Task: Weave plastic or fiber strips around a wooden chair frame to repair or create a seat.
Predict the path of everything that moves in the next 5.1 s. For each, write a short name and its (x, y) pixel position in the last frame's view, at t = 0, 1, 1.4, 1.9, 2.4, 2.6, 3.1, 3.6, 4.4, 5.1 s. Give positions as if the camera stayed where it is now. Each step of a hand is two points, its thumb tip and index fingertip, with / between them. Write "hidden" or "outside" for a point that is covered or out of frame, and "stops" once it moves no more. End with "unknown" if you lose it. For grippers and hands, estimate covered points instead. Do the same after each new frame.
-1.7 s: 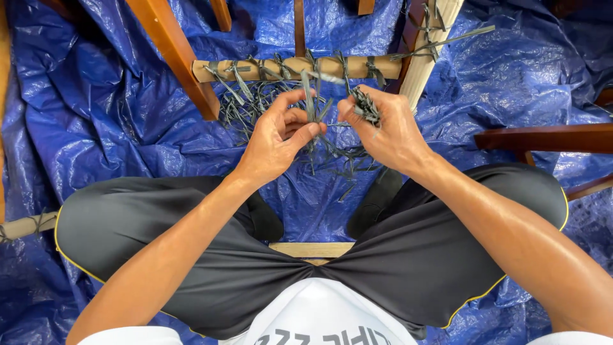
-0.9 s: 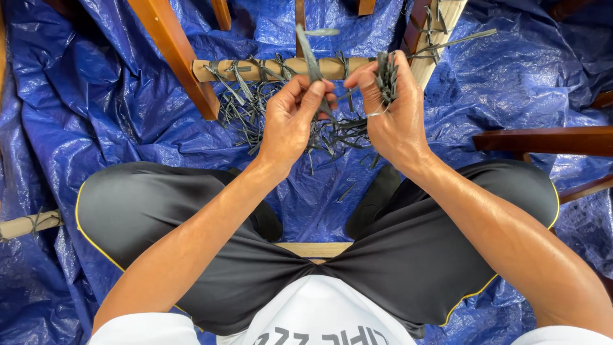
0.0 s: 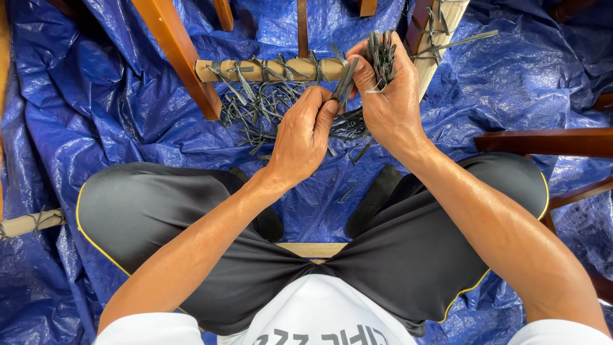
thick bundle of dark grey plastic strips: (379, 72) (379, 68) (358, 83) (348, 88) (365, 85) (370, 83) (382, 84) (392, 82) (415, 79) (378, 102)
few grey plastic strips: (342, 88) (308, 71) (299, 59) (307, 63) (337, 83) (342, 90) hidden hidden hidden hidden
left hand: (335, 100)/(333, 107) (308, 82)/(318, 95) (306, 71)/(319, 82) (309, 72)/(313, 82) (343, 101)/(328, 104) (342, 112)/(331, 110) (342, 124)/(330, 129) (282, 67)/(301, 82) (272, 86)/(271, 90) (384, 122)/(377, 115)
right hand: (352, 58)/(354, 62) (362, 51)/(359, 59) (344, 67)/(342, 76) (317, 85)/(325, 83) (353, 55)/(352, 65) (363, 47)/(359, 63) (384, 34)/(379, 61) (407, 26)/(391, 36) (454, 24)/(432, 41) (385, 56)/(374, 78)

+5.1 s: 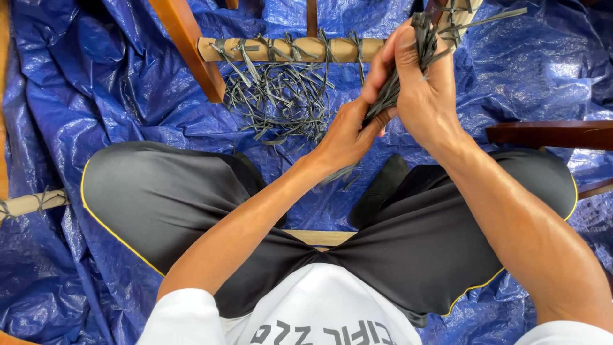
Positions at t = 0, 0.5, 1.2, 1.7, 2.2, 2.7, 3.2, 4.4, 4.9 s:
thick bundle of dark grey plastic strips: (391, 91) (441, 86) (435, 81) (388, 64) (371, 67) (375, 71) (377, 65) (388, 52) (395, 52)
small handful of grey plastic strips: hidden hidden hidden (299, 66) (320, 50) (325, 20) (327, 31) (325, 25) (339, 26)
left hand: (395, 113)/(388, 105) (294, 120)/(293, 114) (288, 88)/(291, 83) (315, 78)/(326, 69) (328, 61)/(338, 54) (327, 23)/(343, 20) (350, 40)/(340, 51) (341, 28)/(350, 40) (347, 36)/(355, 54)
right hand: (402, 41)/(389, 65) outside/(470, 38) (428, 51)/(414, 81) (360, 46)/(372, 55) (347, 59)/(355, 53) (349, 51)/(348, 67) (344, 54)/(354, 54) (372, 34)/(367, 39) (367, 35)/(370, 39)

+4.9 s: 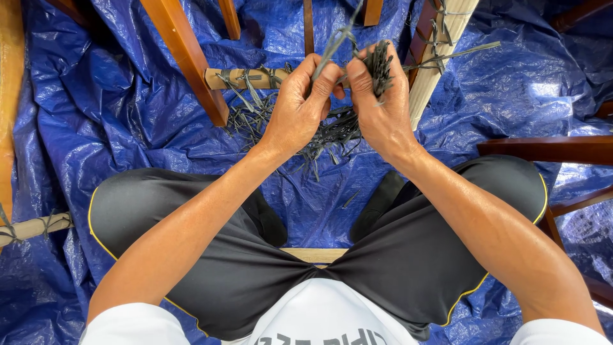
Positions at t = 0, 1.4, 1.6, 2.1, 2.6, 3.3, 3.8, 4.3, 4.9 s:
thick bundle of dark grey plastic strips: (376, 81) (378, 83) (384, 82) (382, 89) (385, 93) (398, 92) (385, 112) (394, 101) (356, 109)
small handful of grey plastic strips: (326, 59) (348, 78) (363, 81) (360, 88) hidden hidden hidden hidden hidden
left hand: (333, 68)/(341, 83) (332, 108)/(324, 112) (343, 121)/(328, 124) (344, 130)/(338, 142) (345, 135)/(337, 151) (312, 128)/(321, 105) (380, 141)/(386, 121) (296, 161)/(291, 141) (304, 124)/(304, 125)
right hand: (351, 67)/(354, 70) (357, 56)/(351, 72) (372, 45)/(352, 73) (386, 40)/(360, 68) (396, 38)/(375, 72) (389, 36)/(401, 67) (382, 50)/(392, 82) (391, 48)/(395, 76) (331, 85)/(340, 108)

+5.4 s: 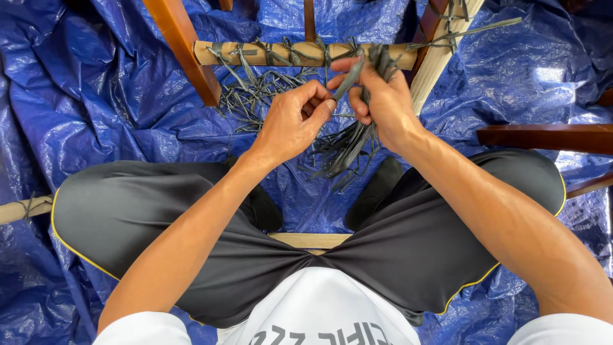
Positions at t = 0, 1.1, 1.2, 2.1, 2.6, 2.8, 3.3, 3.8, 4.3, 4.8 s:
thick bundle of dark grey plastic strips: (370, 105) (374, 94) (369, 94) (382, 109) (372, 99) (353, 90) (374, 118) (357, 148) (384, 165) (387, 155)
left hand: (332, 102)/(326, 107) (325, 127)/(327, 102) (343, 120)/(334, 75) (368, 141)/(355, 156) (332, 117)/(338, 149) (316, 107)/(327, 141) (347, 132)/(353, 163) (362, 168)/(360, 185) (366, 206)/(352, 190) (345, 179)/(343, 170)
right hand: (361, 64)/(337, 70) (360, 52)/(340, 78) (354, 59)/(338, 87) (442, 8)/(422, 40) (421, 12)/(405, 38) (382, 47)/(364, 36) (370, 54)/(364, 81) (339, 113)/(341, 120) (380, 119)/(386, 117) (381, 128)/(399, 110)

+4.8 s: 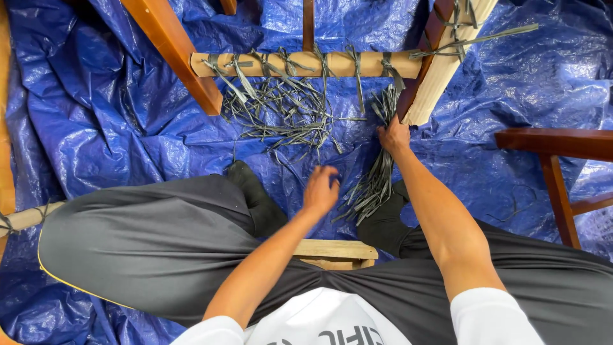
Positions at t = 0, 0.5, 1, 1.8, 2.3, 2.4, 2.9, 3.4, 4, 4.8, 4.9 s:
thick bundle of dark grey plastic strips: (381, 158) (362, 157) stops
thin bunch of grey plastic strips: hidden hidden hidden (300, 105) (266, 51) (271, 50) (272, 52) (266, 61) (278, 69) (298, 71) (301, 74)
left hand: (336, 182)/(335, 173) (291, 141)/(289, 135) (281, 129)/(283, 123) (289, 120)/(290, 114) (268, 57)/(272, 36) (267, 45)/(257, 0) (256, 42)/(267, 45) (268, 53)/(277, 57) (292, 77)/(287, 82) (297, 99)/(298, 104) (300, 100)/(299, 101)
right hand: (379, 128)/(400, 109) (360, 129)/(393, 111) (289, 139)/(282, 105) (321, 121)/(319, 95) (280, 80)/(274, 45) (291, 77)/(293, 74) (295, 66)/(300, 74) (285, 82)/(284, 86) (281, 69)/(284, 66) (297, 45)/(297, 55) (298, 43)/(297, 62)

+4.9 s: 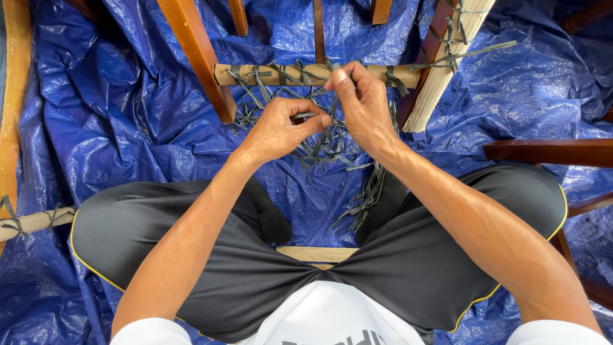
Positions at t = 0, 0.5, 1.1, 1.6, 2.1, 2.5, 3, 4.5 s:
thin bunch of grey plastic strips: (331, 101) (336, 77) (362, 90) (371, 104) (384, 102) (364, 113) (340, 117) (381, 109)
left hand: (329, 122)/(326, 123) (288, 76)/(290, 77) (301, 95)/(304, 95) (318, 122)/(318, 123) (282, 98)/(281, 103) (285, 101)/(285, 99) (297, 124)/(297, 123) (347, 150)/(349, 157)
right hand: (332, 76)/(328, 91) (374, 65)/(365, 90) (375, 49)/(356, 66) (405, 36)/(383, 60) (443, 43)/(410, 82) (391, 44)/(377, 84) (324, 89)/(315, 107) (405, 48)/(398, 60)

